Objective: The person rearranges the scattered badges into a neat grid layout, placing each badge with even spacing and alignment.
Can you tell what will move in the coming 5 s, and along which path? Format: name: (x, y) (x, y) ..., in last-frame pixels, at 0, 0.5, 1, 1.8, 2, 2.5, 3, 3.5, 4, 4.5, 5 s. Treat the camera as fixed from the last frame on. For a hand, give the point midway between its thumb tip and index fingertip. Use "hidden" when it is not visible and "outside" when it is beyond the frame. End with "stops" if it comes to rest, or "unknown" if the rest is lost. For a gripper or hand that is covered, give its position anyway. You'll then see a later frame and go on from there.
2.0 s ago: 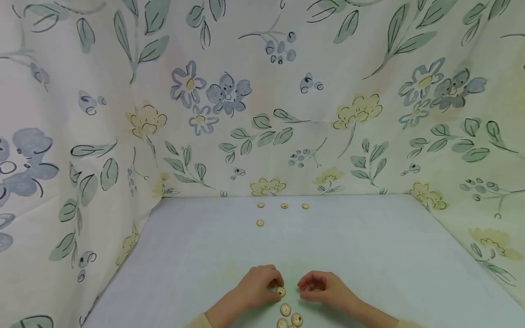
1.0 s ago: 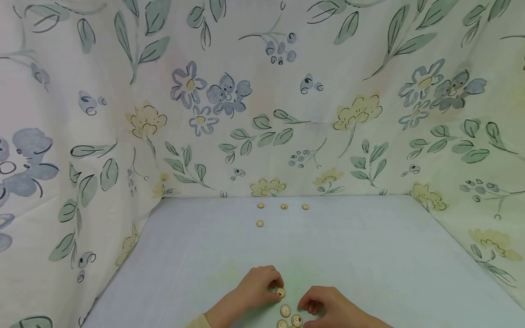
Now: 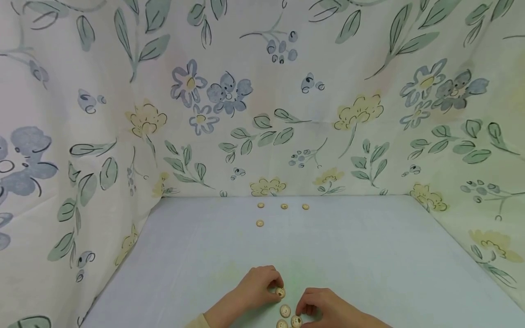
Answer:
round cream badge with dark mark: (296, 322) (296, 321) (296, 321) (296, 287) (292, 273) (288, 245) (285, 229) (284, 223) stops
right hand: (299, 324) (294, 325) (294, 324) (295, 290) (291, 276) (287, 247) (285, 231) (285, 225) (284, 225) (285, 225) (289, 227)

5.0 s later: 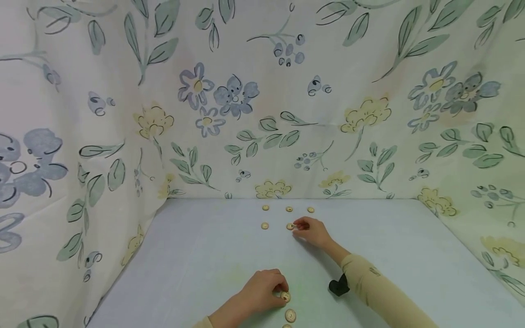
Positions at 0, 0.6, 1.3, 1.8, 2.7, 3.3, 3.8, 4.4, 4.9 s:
right hand: (294, 230) (300, 241) (302, 277) (301, 302) outside outside outside outside outside

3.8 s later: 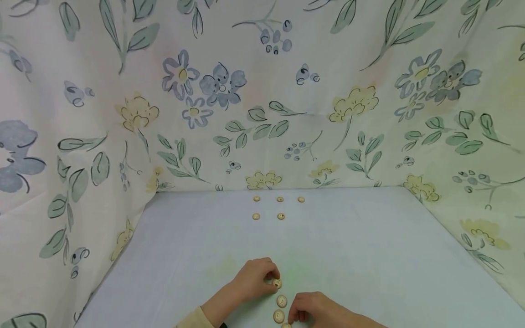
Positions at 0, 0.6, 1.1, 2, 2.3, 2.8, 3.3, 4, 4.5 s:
round cream badge: (286, 325) (285, 327) (287, 325) (297, 252) (300, 237) (303, 221) stops
right hand: outside outside outside (296, 255) (300, 239) (303, 223) (305, 218) stops

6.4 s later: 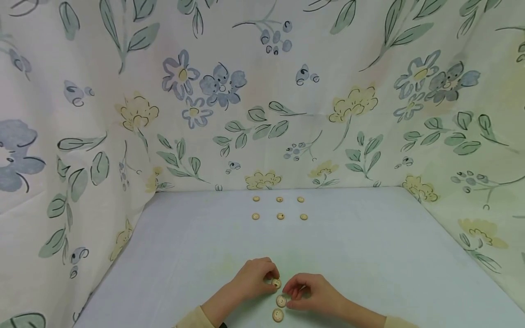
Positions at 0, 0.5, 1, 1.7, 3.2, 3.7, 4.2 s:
round cream badge: (281, 301) (281, 301) (281, 301) (281, 302) (264, 238) (256, 235) (255, 235)
right hand: (286, 301) (283, 308) (280, 304) (280, 306) (263, 241) (255, 236) (254, 236)

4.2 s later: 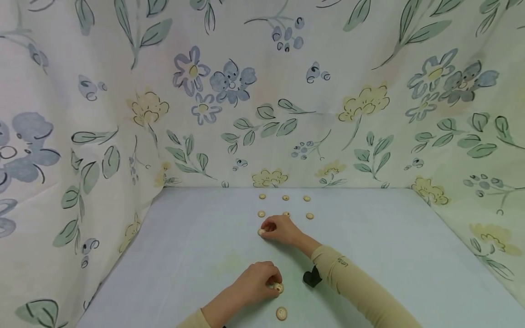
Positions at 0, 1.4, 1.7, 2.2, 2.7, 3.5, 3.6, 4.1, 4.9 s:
round cream badge: (281, 313) (281, 313) (281, 313) (281, 313) (282, 314) (285, 314) (285, 313) (291, 287) (288, 241)
right hand: (260, 234) (288, 271) (290, 293) (285, 313) (282, 319) (284, 318) (285, 317) (290, 291) (287, 244)

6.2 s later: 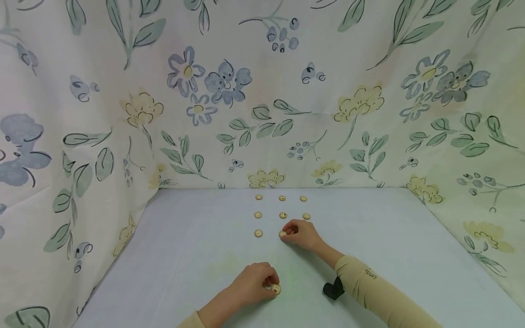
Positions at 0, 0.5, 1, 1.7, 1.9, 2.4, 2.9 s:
round cream badge with dark mark: (276, 289) (276, 289) (276, 289) (277, 289) (277, 289) (288, 276) (311, 244)
left hand: (277, 293) (277, 293) (276, 292) (277, 293) (277, 293) (289, 280) (310, 247)
right hand: (282, 236) (283, 237) (290, 248) (302, 283) (304, 292) (305, 297) (306, 297)

